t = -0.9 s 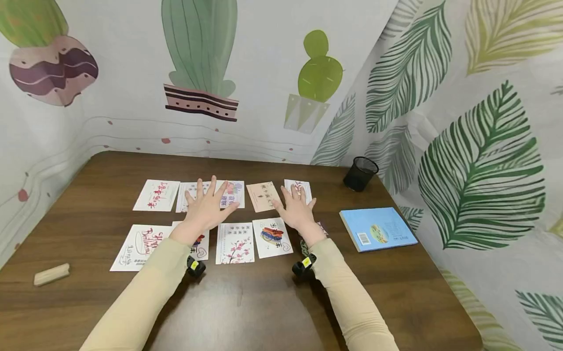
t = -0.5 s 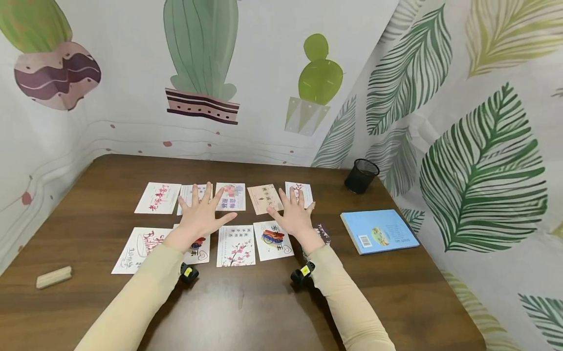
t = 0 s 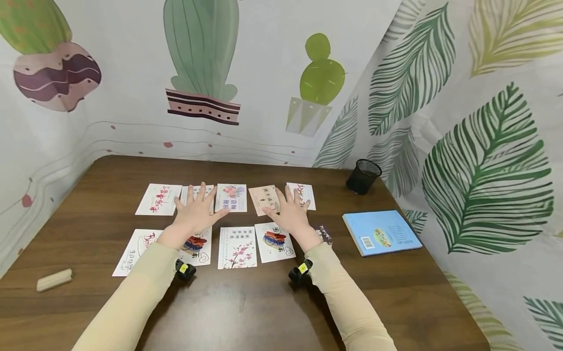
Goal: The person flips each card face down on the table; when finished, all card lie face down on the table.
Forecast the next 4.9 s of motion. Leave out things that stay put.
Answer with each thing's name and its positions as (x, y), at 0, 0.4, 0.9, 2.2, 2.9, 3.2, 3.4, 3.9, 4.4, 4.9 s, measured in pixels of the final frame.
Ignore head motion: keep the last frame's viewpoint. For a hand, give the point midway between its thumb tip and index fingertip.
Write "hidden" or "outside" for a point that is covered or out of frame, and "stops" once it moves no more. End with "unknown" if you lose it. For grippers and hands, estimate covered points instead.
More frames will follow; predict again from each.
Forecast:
white card with red calligraphy: (159, 200) (159, 200) (159, 200) (160, 197) (159, 194) (159, 195) (161, 193) (161, 189) (156, 184) (152, 187)
left hand: (221, 198) (189, 193) (164, 202) (159, 205) (158, 202) (159, 203) (158, 196) (161, 186) (160, 182) (139, 182)
right hand: (271, 197) (259, 194) (240, 196) (182, 197) (167, 194) (166, 198) (167, 196) (166, 193) (158, 190) (167, 193)

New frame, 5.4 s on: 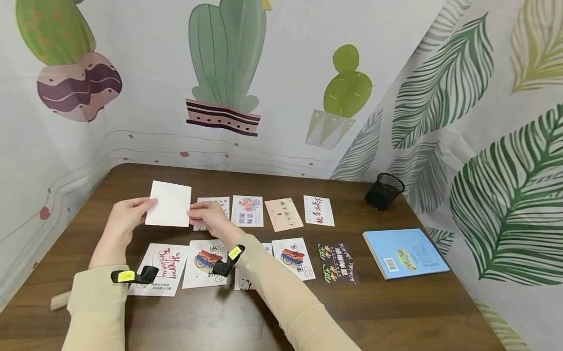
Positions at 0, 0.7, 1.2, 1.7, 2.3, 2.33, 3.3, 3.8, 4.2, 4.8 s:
left hand: (155, 200) (156, 214) (156, 218) (156, 218) (174, 204) (177, 204) (201, 214) stops
right hand: (187, 211) (188, 213) (188, 214) (190, 214) (218, 205) (220, 205) (230, 210) (230, 207) (224, 206) (217, 211)

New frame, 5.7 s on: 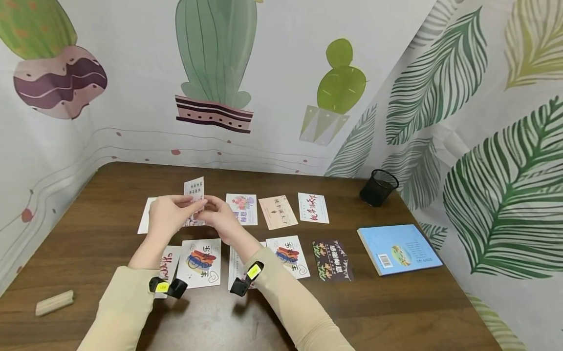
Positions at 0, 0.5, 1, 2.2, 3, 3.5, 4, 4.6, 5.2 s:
card with pink plum blossoms: (194, 202) (191, 198) (193, 200) (200, 212) (201, 213) stops
left hand: (197, 200) (192, 195) (179, 193) (182, 215) (184, 217) (185, 218) (198, 212) (231, 208) (232, 209)
right hand: (197, 206) (193, 208) (212, 204) (216, 211) (218, 212) (218, 211) (233, 207) (258, 209) (258, 210)

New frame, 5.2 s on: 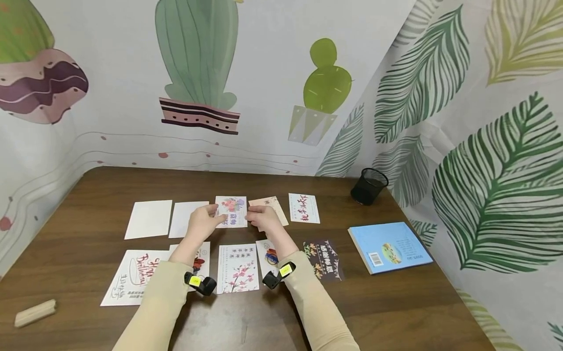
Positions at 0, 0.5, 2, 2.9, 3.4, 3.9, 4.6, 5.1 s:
floral card with purple lettering: (230, 212) (231, 211) (233, 203) (224, 198) (226, 196) (229, 199) (228, 204) (229, 210)
left hand: (221, 211) (221, 213) (230, 205) (230, 200) (226, 199) (220, 199) (214, 203) (214, 214)
right hand: (247, 212) (247, 212) (243, 210) (229, 209) (229, 208) (244, 208) (244, 214) (246, 217)

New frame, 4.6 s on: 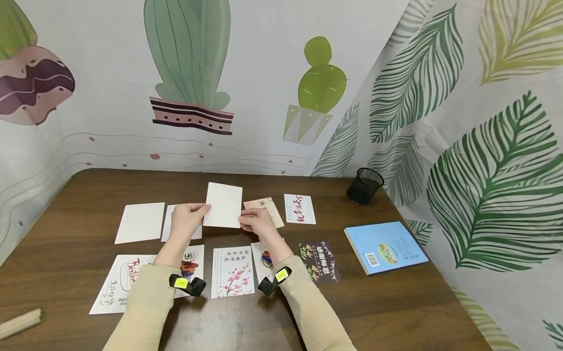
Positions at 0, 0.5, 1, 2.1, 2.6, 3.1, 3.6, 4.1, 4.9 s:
floral card with purple lettering: (223, 206) (224, 212) (224, 216) stops
left hand: (208, 205) (208, 216) (208, 220) (218, 216) (240, 217) (254, 214) stops
right hand: (239, 216) (241, 219) (240, 222) (244, 219) (274, 213) (280, 213) (279, 214) (281, 210) (272, 215)

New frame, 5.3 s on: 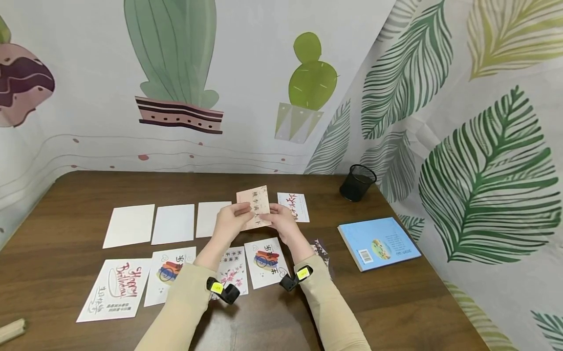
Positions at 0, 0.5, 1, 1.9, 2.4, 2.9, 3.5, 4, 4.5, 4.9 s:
beige card with dark lettering: (253, 208) (247, 203) (241, 201) (251, 205) (253, 211) (255, 215) stops
left hand: (252, 209) (254, 205) (247, 203) (241, 204) (238, 213) (237, 215) (242, 219) (241, 220) (252, 216) (275, 215)
right hand: (261, 211) (253, 209) (245, 210) (264, 213) (268, 216) (270, 218) (271, 219) (272, 219) (278, 215) (300, 209)

